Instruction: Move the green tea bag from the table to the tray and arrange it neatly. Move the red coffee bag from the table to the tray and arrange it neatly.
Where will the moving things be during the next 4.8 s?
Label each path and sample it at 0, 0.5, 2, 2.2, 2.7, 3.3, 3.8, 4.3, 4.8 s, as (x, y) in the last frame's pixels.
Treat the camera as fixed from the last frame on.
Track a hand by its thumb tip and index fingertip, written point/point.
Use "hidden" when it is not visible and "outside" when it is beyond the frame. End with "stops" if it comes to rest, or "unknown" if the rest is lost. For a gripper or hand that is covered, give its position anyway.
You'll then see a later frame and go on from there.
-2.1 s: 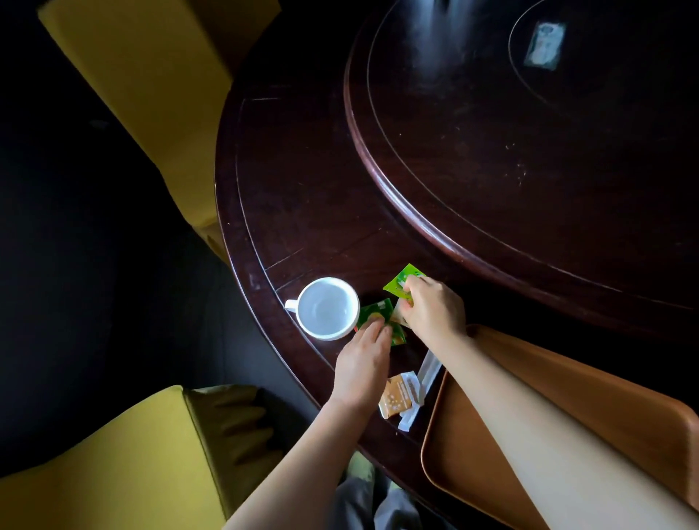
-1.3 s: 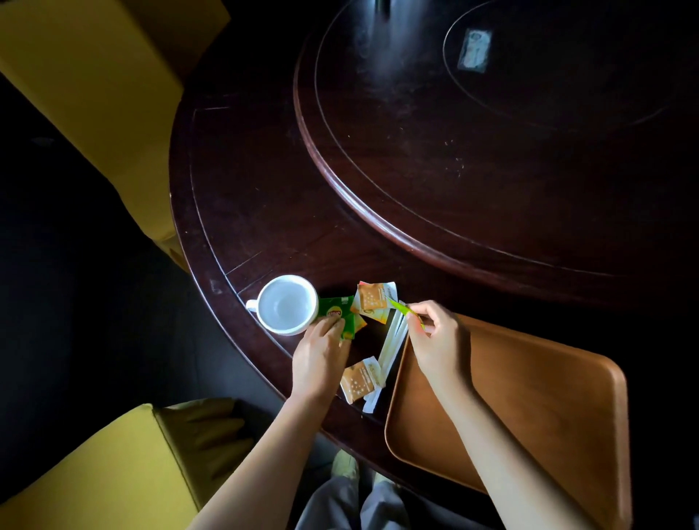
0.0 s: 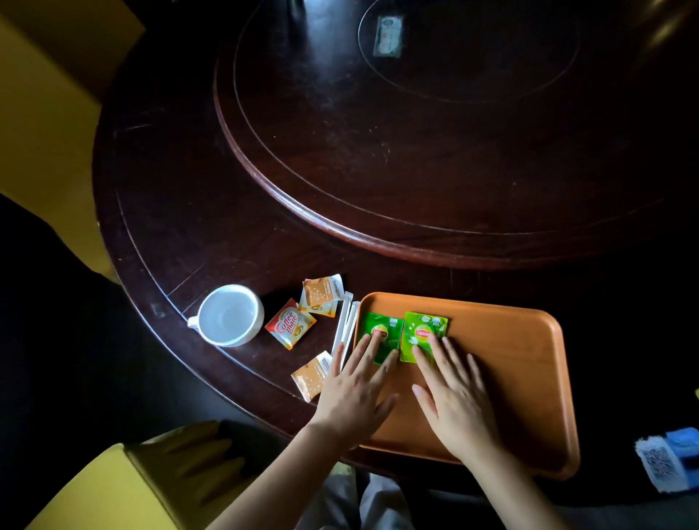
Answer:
dark green tea bag: (380, 335) (385, 318) stops
red Coffee-mate packet: (289, 323) (289, 323) (286, 322) (287, 322) (287, 319) (382, 380) (381, 384) (383, 370) (381, 372)
red Coffee-mate packet: (318, 304) (318, 304) (307, 296) (305, 298) (327, 333) (430, 386) (433, 391) (435, 381) (433, 384)
left hand: (396, 394)/(391, 351) (409, 368)/(398, 332) (297, 362)/(289, 334) (303, 356)/(289, 329) (293, 341)/(294, 329) (377, 395)/(383, 385) (393, 444)/(398, 395) (397, 422)/(398, 379) (371, 420)/(366, 374)
right hand: (418, 377)/(418, 350) (428, 362)/(425, 340) (333, 313)/(326, 307) (331, 305)/(325, 306) (357, 339)/(355, 342) (451, 397)/(449, 400) (425, 425)/(426, 392) (427, 411)/(425, 381) (428, 398)/(427, 374)

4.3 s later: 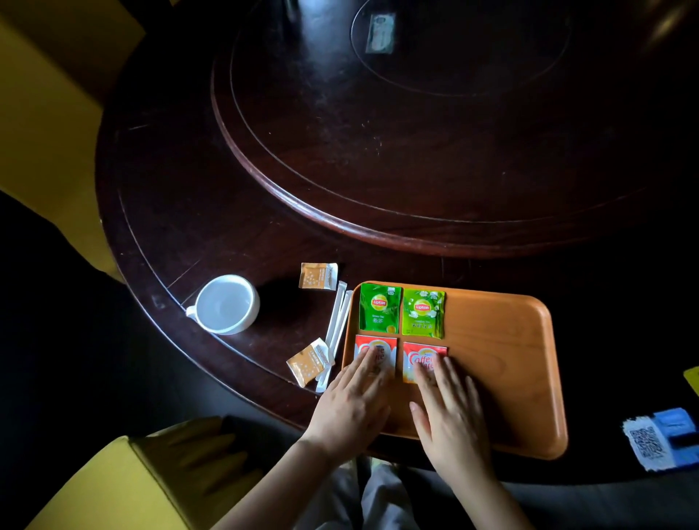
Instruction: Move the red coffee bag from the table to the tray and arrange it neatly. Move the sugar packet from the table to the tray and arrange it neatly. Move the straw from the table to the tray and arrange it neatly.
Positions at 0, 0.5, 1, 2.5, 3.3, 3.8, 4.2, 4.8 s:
brown sugar packet: (309, 362) (309, 362) (313, 361) (374, 405) (371, 402) stops
brown sugar packet: (318, 275) (318, 275) (318, 275) (420, 411) stops
left hand: (388, 404)/(390, 363) (362, 401)/(358, 358) (306, 380)/(294, 349) (368, 432)/(374, 402) (374, 449)/(379, 416) (350, 431)/(346, 396) (327, 396)/(316, 390) (318, 369)/(311, 380)
right hand: (417, 393)/(417, 366) (418, 380)/(418, 359) (344, 310)/(337, 281) (426, 436)/(420, 411) (410, 445)/(409, 414) (405, 438)/(406, 405) (344, 377)/(343, 366) (340, 371)/(335, 368)

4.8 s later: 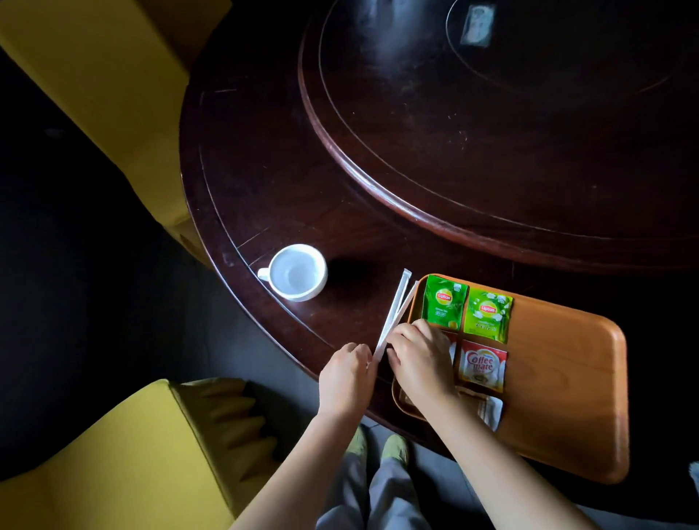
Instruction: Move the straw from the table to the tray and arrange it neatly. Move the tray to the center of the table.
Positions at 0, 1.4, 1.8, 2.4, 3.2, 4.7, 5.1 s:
paper-wrapped straw: (392, 313) (335, 337) (377, 335) (543, 375) (537, 377) (555, 187) (555, 187)
paper-wrapped straw: (398, 319) (376, 303) (442, 352) (588, 392) (564, 388) (587, 195) (587, 195)
left hand: (378, 350)/(368, 360) (336, 382)/(336, 389) (372, 388)/(367, 399) (541, 428)/(552, 443) (562, 434)/(576, 380) (420, 355)/(406, 347) (411, 356)/(416, 349)
right hand: (396, 356)/(392, 352) (391, 338)/(389, 339) (442, 392)/(439, 391) (595, 428)/(604, 423) (584, 443)/(580, 401) (625, 421)/(642, 400) (618, 421)/(615, 408)

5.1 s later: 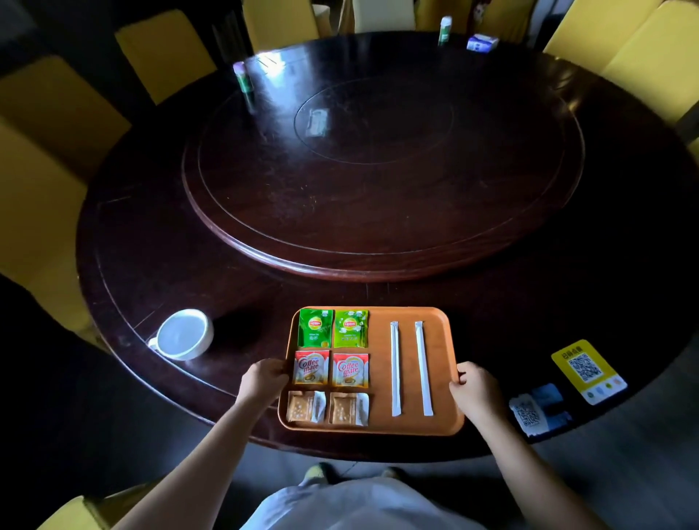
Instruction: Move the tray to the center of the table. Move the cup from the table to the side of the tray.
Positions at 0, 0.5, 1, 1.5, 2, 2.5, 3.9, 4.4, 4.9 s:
white cup: (183, 334) (183, 334) (183, 334) (183, 334) hidden hidden (183, 334) (196, 321) (239, 234)
left hand: (288, 378)/(295, 372) (265, 384)/(274, 368) (264, 296)/(274, 281) (284, 231)/(287, 226) (291, 227)/(294, 221) (283, 231)/(288, 232) (164, 341)/(160, 342) (176, 332)/(178, 341) (220, 235)/(218, 236)
right hand: (453, 382)/(453, 374) (454, 381)/(455, 369) (438, 296)/(437, 286) (426, 229)/(423, 225) (429, 231)/(426, 230) (433, 233)/(433, 233) (299, 324)/(300, 299) stops

